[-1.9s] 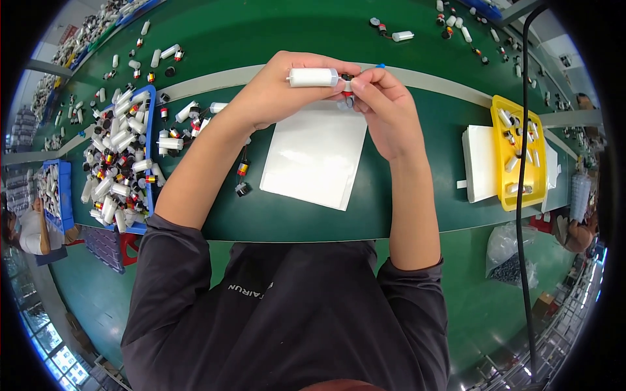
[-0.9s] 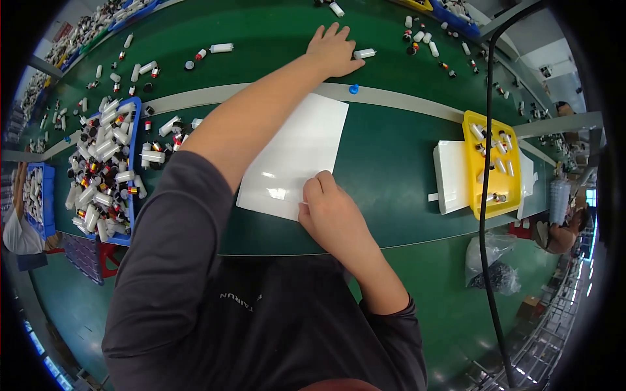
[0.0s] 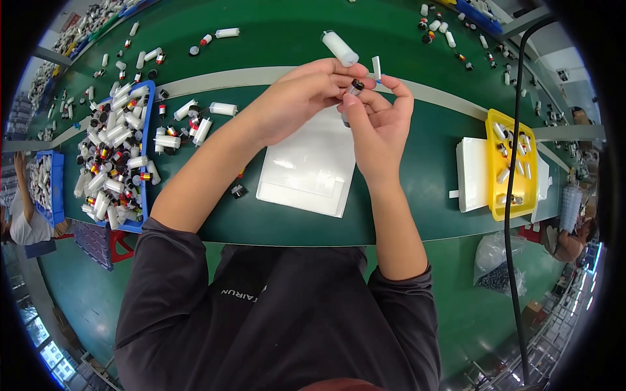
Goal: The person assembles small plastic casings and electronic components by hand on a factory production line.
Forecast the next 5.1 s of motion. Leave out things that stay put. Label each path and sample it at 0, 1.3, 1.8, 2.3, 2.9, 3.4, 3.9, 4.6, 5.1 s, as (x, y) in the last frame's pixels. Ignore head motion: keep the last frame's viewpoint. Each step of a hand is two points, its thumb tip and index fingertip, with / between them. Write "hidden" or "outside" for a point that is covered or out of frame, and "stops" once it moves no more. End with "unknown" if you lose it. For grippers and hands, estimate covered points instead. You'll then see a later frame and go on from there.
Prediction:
white casing with wired components: (339, 48) (325, 62) (323, 85) (320, 85) (275, 62) (236, 45) stops
white casing with wired components: (434, 25) (434, 25) (434, 25) (434, 25) (434, 25) (434, 25) (401, 45) (424, 63) (346, 76)
small white adhesive strip: (377, 67) (349, 93) (346, 95) (348, 90) hidden hidden hidden hidden hidden
small white adhesive strip: hidden hidden hidden hidden hidden (356, 183) (368, 157) (374, 65) (376, 83)
left hand: (333, 62)/(360, 69) (340, 91)/(353, 79) (337, 98)/(351, 84) (344, 96)/(356, 75) (286, 36)/(294, 19) (384, 43)/(374, 32) (377, 50)/(376, 39) (327, 52)/(369, 60) (346, 84)/(360, 74)
right hand: (346, 99)/(376, 78) (363, 94)/(359, 92) (359, 95)/(355, 92) (366, 86)/(366, 87) (346, 199)/(348, 190) (356, 195)/(370, 190) (376, 169)/(386, 167) (334, 106)/(375, 78) (375, 99)/(384, 88)

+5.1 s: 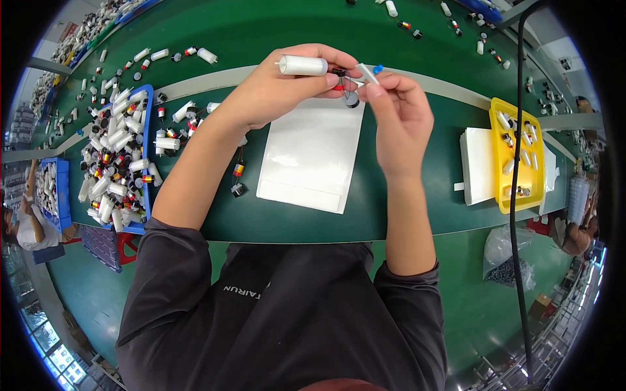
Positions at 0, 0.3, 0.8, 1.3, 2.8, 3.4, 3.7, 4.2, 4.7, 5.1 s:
white casing with wired components: (303, 65) (304, 74) (295, 67) (291, 69) (258, 50) (225, 56) (213, 59) stops
white casing with wired components: (391, 8) (391, 8) (391, 8) (391, 8) (391, 8) (391, 8) (362, 23) (312, 55) (308, 34) (280, 29)
small white adhesive strip: (368, 74) (372, 82) (367, 65) (384, 69) hidden hidden hidden hidden hidden hidden
small white adhesive strip: hidden hidden hidden hidden hidden hidden hidden (342, 198) (348, 207) (352, 212)
left hand: (337, 77)/(351, 66) (340, 83)/(350, 68) (335, 75)/(340, 60) (335, 79)/(340, 64) (296, 57)/(298, 42) (316, 25)/(318, 10) (344, 16)/(347, 9) (329, 48)/(330, 45) (326, 60)/(327, 52) (289, 17)/(325, 30)
right hand: (368, 90)/(377, 79) (371, 91)/(380, 77) (347, 93)/(375, 75) (381, 85)/(391, 73) (359, 144)/(360, 126) (343, 214)/(345, 202) (342, 212)/(347, 198) (343, 214)/(350, 204) (353, 211)/(361, 202) (356, 223)/(369, 206)

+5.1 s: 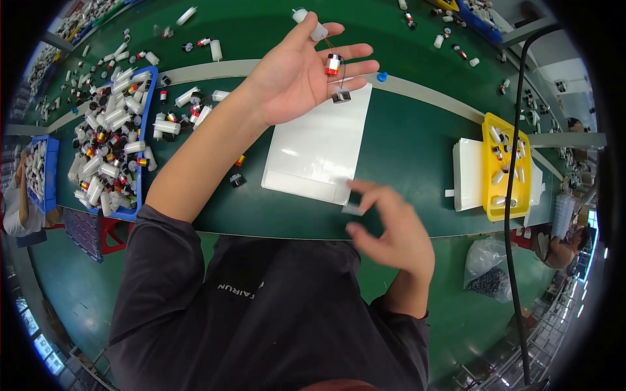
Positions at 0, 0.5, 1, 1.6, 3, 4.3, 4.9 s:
white casing with wired components: (310, 24) (337, 40) (325, 43) (328, 61) (300, 19) (240, 14) (240, 14)
white casing with wired components: (402, 3) (402, 3) (402, 3) (402, 3) (402, 3) outside (375, 12)
small white adhesive strip: (353, 209) (373, 90) (372, 85) (355, 95) hidden hidden hidden
small white adhesive strip: hidden hidden hidden hidden hidden (335, 235) (383, 60)
left hand: (314, 16)/(344, 33) (355, 79)/(368, 63) (345, 82)/(356, 68) (348, 93)/(359, 86) (256, 29)/(261, 14) (355, 5)/(335, 2) (348, 44)/(369, 47)
right hand: (356, 220)/(370, 204) (343, 102)/(380, 92) (366, 97)/(380, 86) (372, 98)/(368, 97) (341, 200)/(340, 193) (343, 234)/(351, 229) (344, 89)/(384, 73)

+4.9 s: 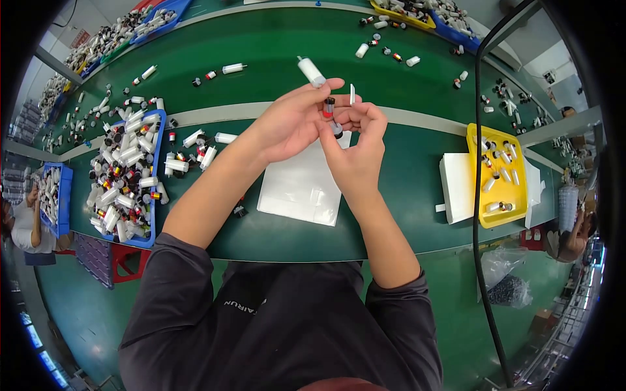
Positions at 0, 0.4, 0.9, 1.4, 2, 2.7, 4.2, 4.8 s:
white casing with wired components: (311, 70) (303, 85) (295, 106) (302, 115) (309, 121) (319, 112) (240, 75) (240, 75)
white casing with wired components: (362, 50) (362, 50) (362, 50) (362, 50) (362, 50) (362, 50) (290, 77) (308, 77)
small white adhesive strip: (352, 94) (358, 104) (348, 111) (341, 119) (338, 126) hidden hidden hidden
small white adhesive strip: hidden hidden hidden hidden hidden hidden (346, 153) (350, 103)
left hand: (321, 84)/(342, 84) (331, 121)/(333, 96) (329, 118)/(336, 103) (332, 125)/(339, 113) (332, 132)/(343, 120) (306, 95)/(310, 82) (271, 57)/(305, 61) (326, 124)/(337, 89)
right hand: (322, 125)/(354, 105) (340, 129)/(360, 114) (336, 131)/(352, 119) (352, 124)/(352, 120) (345, 124)/(346, 124) (333, 162)/(335, 154) (330, 175)/(344, 168) (325, 136)/(355, 115)

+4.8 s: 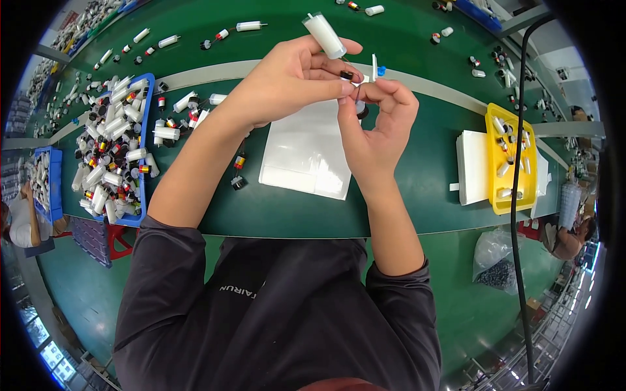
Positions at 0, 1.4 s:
white casing with wired components: (324, 35) (308, 71)
small white adhesive strip: (374, 67) (350, 86)
left hand: (346, 87)/(358, 50) (350, 92)/(357, 68)
right hand: (342, 99)/(379, 80) (361, 85)/(370, 75)

